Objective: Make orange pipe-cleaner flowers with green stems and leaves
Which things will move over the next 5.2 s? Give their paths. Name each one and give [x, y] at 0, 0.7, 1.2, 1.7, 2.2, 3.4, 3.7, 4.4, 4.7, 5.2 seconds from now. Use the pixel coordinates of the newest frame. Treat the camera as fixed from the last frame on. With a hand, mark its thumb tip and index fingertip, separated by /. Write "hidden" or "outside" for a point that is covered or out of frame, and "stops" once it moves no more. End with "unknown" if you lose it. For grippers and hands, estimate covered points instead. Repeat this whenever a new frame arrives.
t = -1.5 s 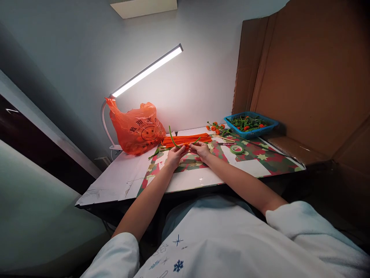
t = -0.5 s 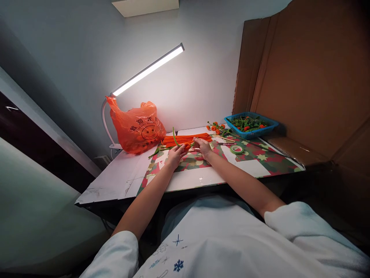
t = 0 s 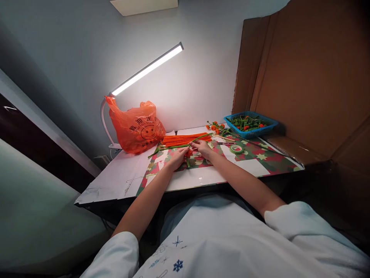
orange pipe-cleaner flower with green stem: [189, 151] [195, 146] [190, 150] [191, 149] [189, 147] [189, 149] [189, 148] [191, 147] stops
left hand: [190, 147]/[192, 150] [195, 152]/[196, 159] [191, 148]/[191, 152] [193, 148]/[192, 153] [192, 149]/[191, 150] [191, 148]/[192, 151] [190, 147]/[192, 150] [193, 152]/[190, 155] stops
right hand: [186, 143]/[189, 145] [196, 134]/[198, 138] [187, 143]/[190, 144] [189, 139]/[193, 142] [188, 140]/[192, 143] [188, 146]/[190, 149] [187, 144]/[190, 148] [189, 140]/[191, 144] stops

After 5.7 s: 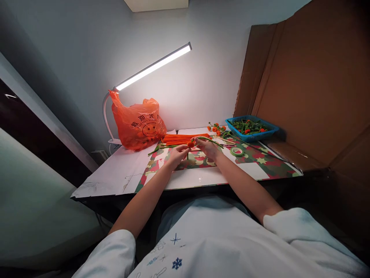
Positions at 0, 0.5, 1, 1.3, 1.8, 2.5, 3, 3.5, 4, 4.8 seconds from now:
orange pipe-cleaner flower with green stem: [191, 144] [186, 143] [186, 144] [188, 145] [187, 145] [189, 146] [189, 150] [188, 152] [186, 153] [184, 151]
left hand: [192, 149]/[191, 149] [182, 144]/[182, 140] [183, 142]/[177, 142] [186, 144]/[185, 145] [186, 143]/[188, 145] [187, 145]/[188, 146] [192, 149]/[193, 150] [191, 153]/[190, 152] [189, 150]/[187, 151] [186, 145]/[186, 149]

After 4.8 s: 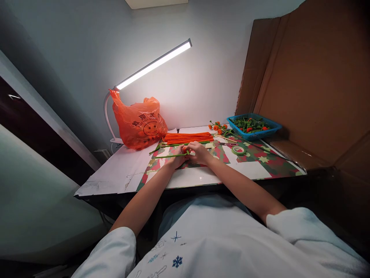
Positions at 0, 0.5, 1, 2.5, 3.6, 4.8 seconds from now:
left hand: [187, 143]/[187, 148] [191, 146]/[188, 150] [187, 141]/[187, 149] [188, 145]/[185, 153] [194, 152]/[193, 150] [189, 145]/[189, 146]
right hand: [189, 155]/[186, 153] [189, 149]/[194, 151] [189, 150]/[190, 148] [186, 150]/[190, 155] [189, 146]/[198, 151] [191, 147]/[193, 152]

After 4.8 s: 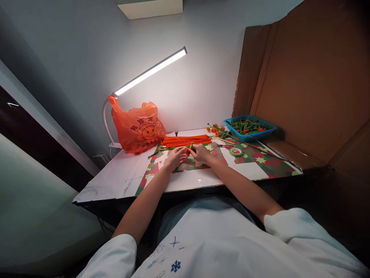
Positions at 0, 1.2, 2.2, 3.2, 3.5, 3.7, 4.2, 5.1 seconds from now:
right hand: [190, 150]/[192, 155] [191, 147]/[197, 150] [186, 149]/[188, 149] stops

